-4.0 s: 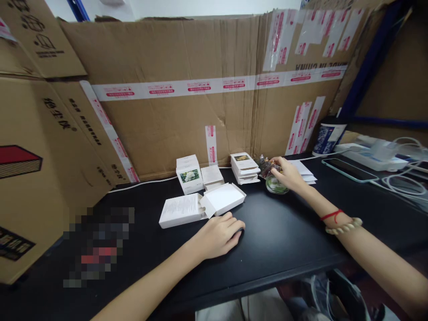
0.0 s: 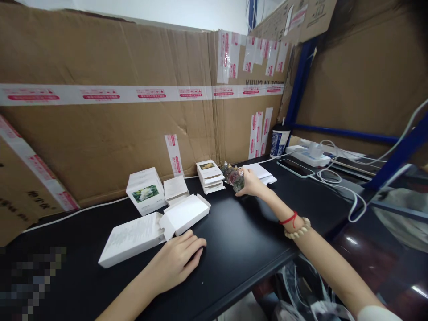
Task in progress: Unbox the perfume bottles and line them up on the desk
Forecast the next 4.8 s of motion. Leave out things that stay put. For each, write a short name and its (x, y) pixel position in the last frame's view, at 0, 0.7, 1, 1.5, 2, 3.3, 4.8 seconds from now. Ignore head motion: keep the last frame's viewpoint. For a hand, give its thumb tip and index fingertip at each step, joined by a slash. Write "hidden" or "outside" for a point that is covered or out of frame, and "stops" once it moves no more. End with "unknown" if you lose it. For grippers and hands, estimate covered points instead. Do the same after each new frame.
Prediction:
white cardboard inner tray: (187, 213) (187, 213) (187, 213) (187, 213) (187, 213) (207, 223) (263, 156)
left hand: (200, 249)/(206, 248) (200, 249)/(205, 249) (199, 248)/(206, 248) (199, 248)/(206, 247) (200, 247)/(207, 247) (199, 242)/(201, 225) (189, 236)/(195, 232)
right hand: (238, 196)/(239, 175) (231, 191)/(236, 169) (227, 187)/(236, 163) (255, 171)/(256, 178) (252, 176)/(255, 181) (215, 208)/(210, 195) (275, 157)/(274, 155)

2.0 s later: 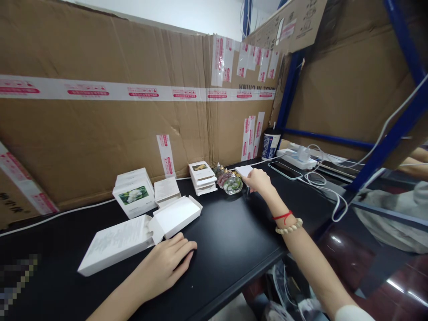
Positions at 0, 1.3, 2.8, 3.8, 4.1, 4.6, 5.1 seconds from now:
white cardboard inner tray: (177, 216) (198, 226) (254, 159) (241, 178) stops
white perfume box with white flowers on light green: (118, 243) (118, 243) (123, 241) (154, 235) (177, 240) (190, 245) (206, 257)
left hand: (190, 251)/(197, 250) (190, 246)/(192, 228) (179, 239)/(185, 236) (160, 220)/(159, 223) (162, 222)/(165, 222) (161, 225)/(157, 245) (179, 229)/(175, 245)
right hand: (244, 178)/(246, 183) (206, 210)/(202, 197) (266, 160)/(265, 158) (248, 164)/(246, 159) (218, 186)/(217, 183) (206, 216)/(203, 204) (201, 239)/(191, 224)

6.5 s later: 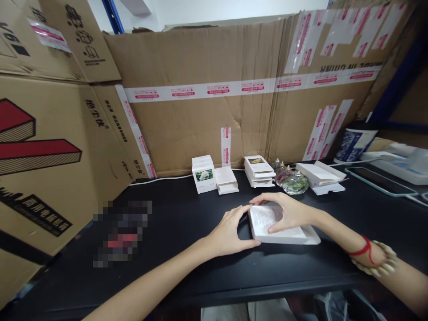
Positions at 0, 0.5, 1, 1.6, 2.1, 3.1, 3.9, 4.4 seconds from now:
white perfume box with white flowers on light green: (277, 224) (261, 207) (259, 205) (254, 203) (254, 205) (242, 173) (241, 176) (268, 150)
left hand: (260, 248)/(254, 208) (254, 225)/(244, 193) (251, 220)/(240, 189) (232, 202)/(234, 194) (227, 194)/(214, 213) (235, 196)/(233, 193) (239, 205)/(242, 199) (236, 210)/(242, 200)
right hand: (270, 233)/(252, 204) (268, 227)/(252, 192) (266, 226)/(252, 191) (267, 219)/(253, 192) (266, 193)/(261, 181) (273, 179)/(271, 193) (262, 187)/(255, 186) (283, 164)/(274, 171)

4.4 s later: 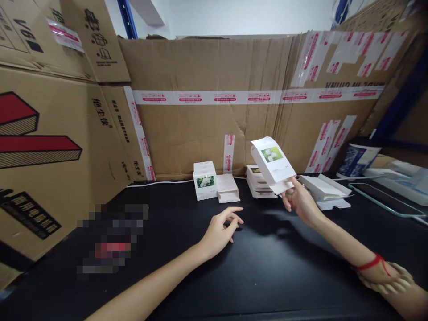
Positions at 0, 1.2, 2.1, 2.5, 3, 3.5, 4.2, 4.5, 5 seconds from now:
white perfume box with white flowers on light green: (273, 160) (263, 168) stops
white perfume box with red flower picture: (227, 186) (227, 186) (227, 186) (227, 186) (227, 186) (227, 186) (238, 201) (240, 210) (241, 209)
left hand: (238, 221)/(244, 210) (237, 222)/(244, 213) (237, 222)/(244, 214) (238, 222)/(244, 215) (208, 193)/(210, 179) (211, 197)/(216, 183) (243, 231)/(250, 225) (242, 229)/(250, 216) (237, 227)/(246, 212)
right hand: (288, 176)/(279, 183) (276, 186)/(275, 178) (270, 195)/(267, 180) (269, 195)/(269, 176) (271, 197)/(267, 183) (269, 201)/(262, 194) (264, 209)/(259, 206) (260, 216)/(253, 212) (256, 222)/(254, 228)

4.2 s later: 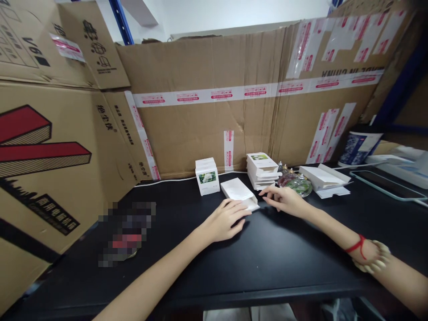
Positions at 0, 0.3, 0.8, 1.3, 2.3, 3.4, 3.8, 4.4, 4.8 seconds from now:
white perfume box with red flower picture: (239, 193) (241, 201) (242, 200) (242, 202) (241, 202) (236, 202) (237, 199) (236, 204) (237, 205)
white cardboard inner tray: hidden hidden hidden hidden hidden (249, 209) (252, 201) (279, 179) (312, 147)
left hand: (244, 220)/(251, 215) (244, 219)/(251, 207) (238, 217)/(247, 203) (239, 221)/(248, 205) (244, 225)/(244, 206) (230, 209)/(244, 199) (232, 206)/(241, 193) (232, 210)/(242, 201) (230, 213)/(241, 204)
right hand: (264, 199)/(260, 197) (260, 206)/(254, 203) (256, 211)/(255, 218) (258, 223)/(253, 212) (258, 221)/(250, 208) (259, 206)/(255, 209) (267, 196)/(266, 200) (300, 169)/(300, 173) (339, 152)/(338, 157)

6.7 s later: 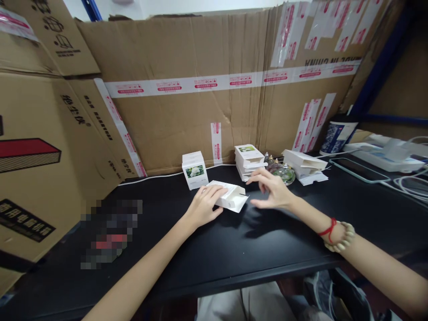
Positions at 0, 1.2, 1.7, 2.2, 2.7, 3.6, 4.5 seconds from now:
white perfume box with red flower picture: (226, 194) (275, 143) (264, 145) (254, 149) (253, 150) (256, 152) (225, 210)
left hand: (219, 203)/(228, 191) (211, 191)/(212, 175) (207, 191)/(212, 179) (208, 191)/(213, 182) (209, 191)/(214, 182) (210, 192)/(215, 184) (225, 191)/(230, 195)
right hand: (251, 200)/(247, 185) (285, 150)/(282, 154) (280, 153)/(275, 155) (269, 164)/(261, 165) (270, 169)/(266, 161) (264, 172)/(257, 159) (245, 190)/(239, 175)

